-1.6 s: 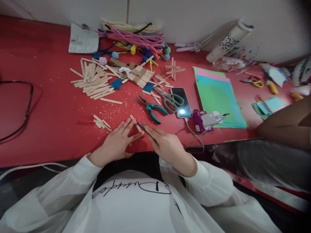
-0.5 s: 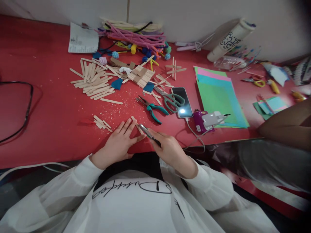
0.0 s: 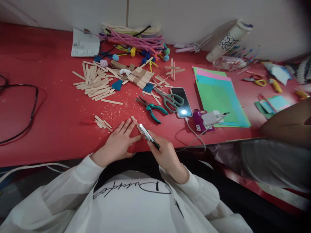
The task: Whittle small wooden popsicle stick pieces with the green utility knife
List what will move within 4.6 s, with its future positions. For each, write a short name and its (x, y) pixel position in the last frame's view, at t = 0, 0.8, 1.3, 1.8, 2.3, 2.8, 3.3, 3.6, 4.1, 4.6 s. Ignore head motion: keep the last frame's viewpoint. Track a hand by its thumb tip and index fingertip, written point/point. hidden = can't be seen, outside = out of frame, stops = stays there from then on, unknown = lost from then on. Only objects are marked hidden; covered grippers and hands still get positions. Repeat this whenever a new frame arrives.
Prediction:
green utility knife: (151, 139) (161, 139) (154, 136) (151, 136) (149, 136) (148, 136) (148, 136) (148, 137) (145, 132) (153, 133)
left hand: (131, 154)/(143, 136) (133, 141)/(132, 123) (131, 135)/(137, 126) (135, 135)/(135, 117) (136, 133)/(135, 117) stops
right hand: (150, 142)/(145, 131) (160, 143)/(156, 131) (154, 140)/(150, 129) (151, 138)/(146, 128) (150, 139)/(146, 129) (150, 138)/(145, 128) (149, 139)/(145, 129) (150, 139)/(146, 129) (150, 137)/(145, 128) (152, 135)/(146, 127)

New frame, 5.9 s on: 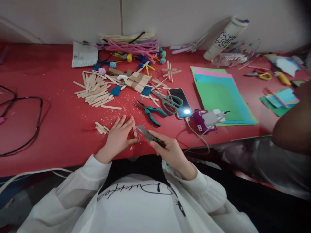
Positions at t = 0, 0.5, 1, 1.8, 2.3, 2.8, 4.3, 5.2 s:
green utility knife: (154, 138) (155, 133) (155, 135) (149, 122) (154, 139) (152, 139) (148, 136) (147, 135)
left hand: (137, 139)/(135, 122) (137, 129)/(134, 127) (134, 125)/(134, 126) (131, 128)/(131, 130) (135, 135)/(137, 123) (133, 135)/(141, 125) stops
right hand: (151, 141)/(148, 131) (154, 137)/(154, 128) (154, 137)/(153, 127) (144, 126)/(146, 118) (152, 143)/(149, 129) (153, 141)/(148, 130) stops

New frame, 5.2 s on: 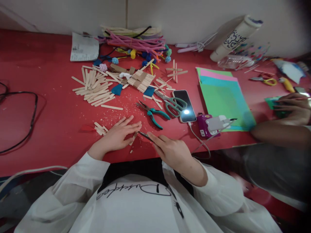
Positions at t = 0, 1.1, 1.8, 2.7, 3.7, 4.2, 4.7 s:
green utility knife: (149, 138) (143, 134) (144, 135) (159, 143) (158, 147) (155, 149) (154, 145)
short wooden popsicle stick piece: (134, 137) (134, 137) (136, 134) (136, 136) (140, 139) stops
left hand: (134, 138)/(142, 128) (133, 138)/(142, 127) (135, 138)/(142, 124) (134, 138)/(141, 117) (138, 162)/(142, 141) (136, 165)/(144, 143) (135, 159)/(145, 143)
right hand: (155, 144)/(148, 133) (159, 139)/(146, 132) (159, 142)/(146, 133) (156, 147)/(152, 134) (157, 150)/(154, 138) (158, 152)/(151, 140) (158, 150)/(149, 139)

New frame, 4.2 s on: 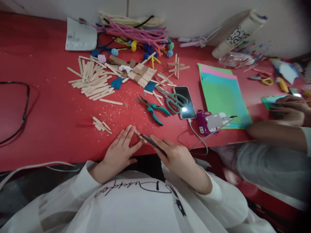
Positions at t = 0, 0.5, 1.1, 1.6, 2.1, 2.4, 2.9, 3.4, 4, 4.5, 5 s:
green utility knife: (155, 145) (154, 141) (155, 143) (162, 144) (159, 143) (150, 135) (152, 133) (149, 134) (149, 132) (152, 133) (152, 133)
short wooden popsicle stick piece: (139, 135) (139, 135) (139, 136) (139, 136) (140, 131) (136, 129) (134, 124) stops
left hand: (135, 160)/(143, 139) (135, 155)/(144, 139) (133, 157)/(144, 139) (133, 154)/(134, 134) (132, 153)/(133, 134) (137, 155)/(138, 136) (134, 155)/(139, 130) (135, 156)/(140, 130) stops
right hand: (158, 148)/(151, 136) (158, 146)/(149, 135) (158, 146)/(151, 135) (163, 147)/(159, 135) (161, 146)/(156, 134) (150, 138)/(147, 126) (153, 137)/(149, 124) (150, 136)/(145, 125) (150, 135)/(144, 124) (149, 136)/(144, 125) (152, 135)/(146, 124)

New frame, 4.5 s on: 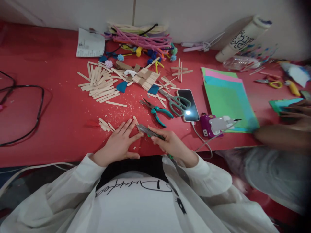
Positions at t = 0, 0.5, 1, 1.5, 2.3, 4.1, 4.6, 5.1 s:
green utility knife: (155, 135) (155, 135) (152, 133) (144, 127) (157, 136) hidden (144, 92) (141, 84)
short wooden popsicle stick piece: (138, 125) (138, 125) (138, 125) (138, 125) (138, 125) (134, 91) (134, 98) (131, 87)
left hand: (139, 156)/(143, 133) (138, 156)/(145, 133) (138, 156)/(145, 132) (139, 155)/(145, 132) (138, 155)/(145, 133) (137, 94)/(136, 89) (133, 101)/(133, 104) (130, 95)/(131, 98)

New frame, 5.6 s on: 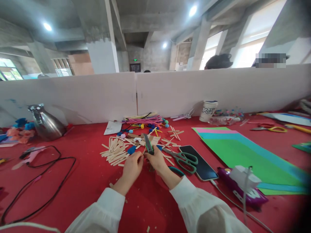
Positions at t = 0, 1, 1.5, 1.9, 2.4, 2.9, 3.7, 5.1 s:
left hand: (142, 157)/(144, 161) (142, 157)/(141, 159) (143, 158)/(143, 161) (143, 160)/(144, 161) (144, 154)/(141, 154) (144, 157)/(141, 161) (144, 155)/(144, 160) (143, 155)/(141, 156)
right hand: (144, 148)/(145, 146) (145, 153)/(148, 150) (146, 154)/(149, 153) (147, 158)/(148, 153) (147, 151)/(150, 150) stops

